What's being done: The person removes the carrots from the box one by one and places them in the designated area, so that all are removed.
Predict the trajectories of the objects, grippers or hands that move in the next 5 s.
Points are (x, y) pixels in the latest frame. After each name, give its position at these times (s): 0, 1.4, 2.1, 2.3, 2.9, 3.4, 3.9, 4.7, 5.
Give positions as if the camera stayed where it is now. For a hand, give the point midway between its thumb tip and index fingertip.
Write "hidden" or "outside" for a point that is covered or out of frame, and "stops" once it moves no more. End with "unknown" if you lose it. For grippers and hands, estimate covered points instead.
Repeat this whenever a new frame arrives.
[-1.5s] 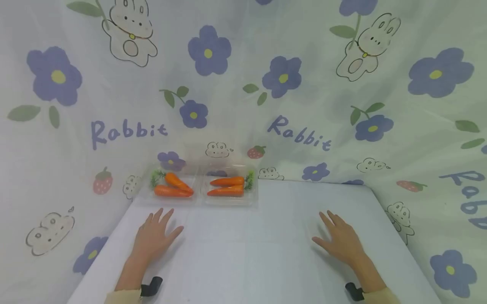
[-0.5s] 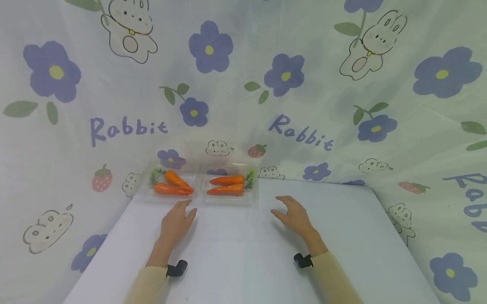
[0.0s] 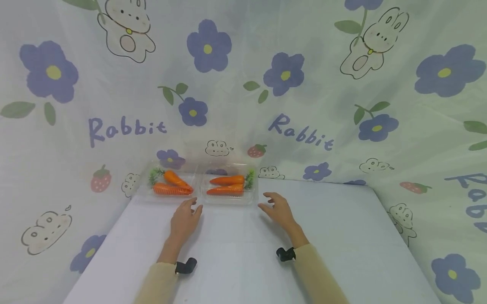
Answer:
clear plastic clamshell box: (229, 185) (232, 185) (233, 185) (235, 185) (240, 190) (246, 192) (258, 202) (272, 218) (278, 223)
orange carrot with green leaves: (230, 180) (233, 181) (234, 181) (236, 181) (241, 186) (246, 187) (257, 197) (272, 213) (277, 217)
orange carrot with green leaves: (229, 190) (231, 192) (232, 191) (235, 191) (240, 196) (246, 198) (257, 209) (272, 225) (277, 231)
left hand: (190, 204) (195, 202) (197, 199) (197, 196) (203, 199) (213, 201) (223, 213) (236, 229) (241, 235)
right hand: (253, 201) (251, 200) (252, 198) (252, 199) (258, 203) (265, 204) (279, 216) (297, 236) (302, 242)

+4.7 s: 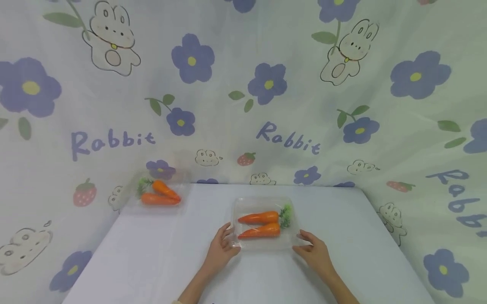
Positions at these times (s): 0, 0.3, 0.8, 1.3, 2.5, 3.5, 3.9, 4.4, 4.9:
clear plastic clamshell box: (263, 223) (269, 228) (277, 236) (278, 237) (276, 234) stops
orange carrot with green leaves: (263, 218) (267, 222) (275, 230) (275, 231) (273, 226) (272, 227) stops
orange carrot with green leaves: (263, 231) (268, 237) (276, 244) (276, 246) (274, 241) (273, 243) stops
left hand: (227, 236) (232, 242) (238, 252) (239, 256) (234, 245) stops
right hand: (288, 241) (293, 246) (302, 257) (306, 258) (305, 254) unknown

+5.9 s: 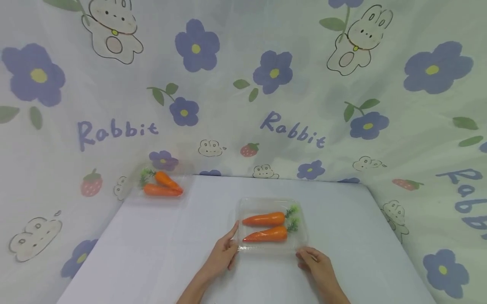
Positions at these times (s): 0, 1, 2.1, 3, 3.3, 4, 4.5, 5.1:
left hand: (230, 236) (228, 232) (230, 239) (230, 241) (231, 243) (231, 244) (227, 232) (227, 213)
right hand: (292, 252) (297, 235) (294, 223) (293, 225) (292, 225) (293, 223) (294, 220) (304, 206)

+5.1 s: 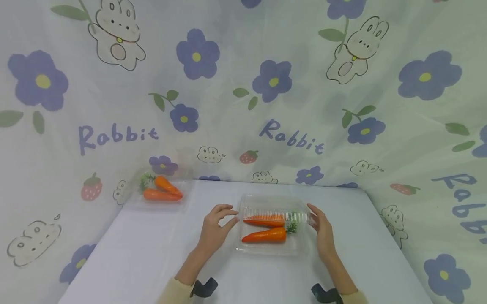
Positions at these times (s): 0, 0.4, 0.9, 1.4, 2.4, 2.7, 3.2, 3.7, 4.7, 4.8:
left hand: (230, 219) (232, 202) (232, 191) (233, 190) (233, 197) (234, 200) (234, 201) (233, 204) (232, 210) (232, 212)
right hand: (306, 210) (300, 205) (297, 197) (293, 195) (290, 196) (290, 196) (288, 198) (288, 201) (292, 200) (293, 200)

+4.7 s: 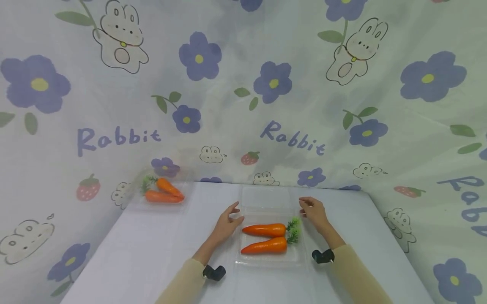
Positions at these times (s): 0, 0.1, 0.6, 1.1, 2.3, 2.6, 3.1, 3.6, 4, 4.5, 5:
orange carrot with green leaves: (269, 230) (269, 230) (269, 230) (269, 230) (270, 230) (270, 228) (274, 222) (273, 232) (274, 230) (274, 228) (291, 205)
left hand: (232, 211) (232, 212) (231, 223) (231, 228) (237, 229) stops
right hand: (293, 202) (293, 202) (290, 203) (272, 217) (267, 234) (266, 233) (268, 227) (269, 230) (269, 232) (271, 231) (287, 210)

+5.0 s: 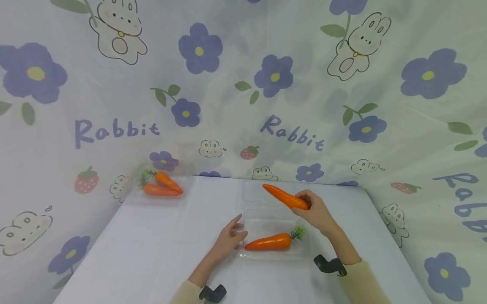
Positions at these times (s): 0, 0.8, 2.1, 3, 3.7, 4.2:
orange carrot with green leaves: (290, 200) (315, 195) (319, 220) stops
right hand: (286, 205) (310, 199) (313, 220) stops

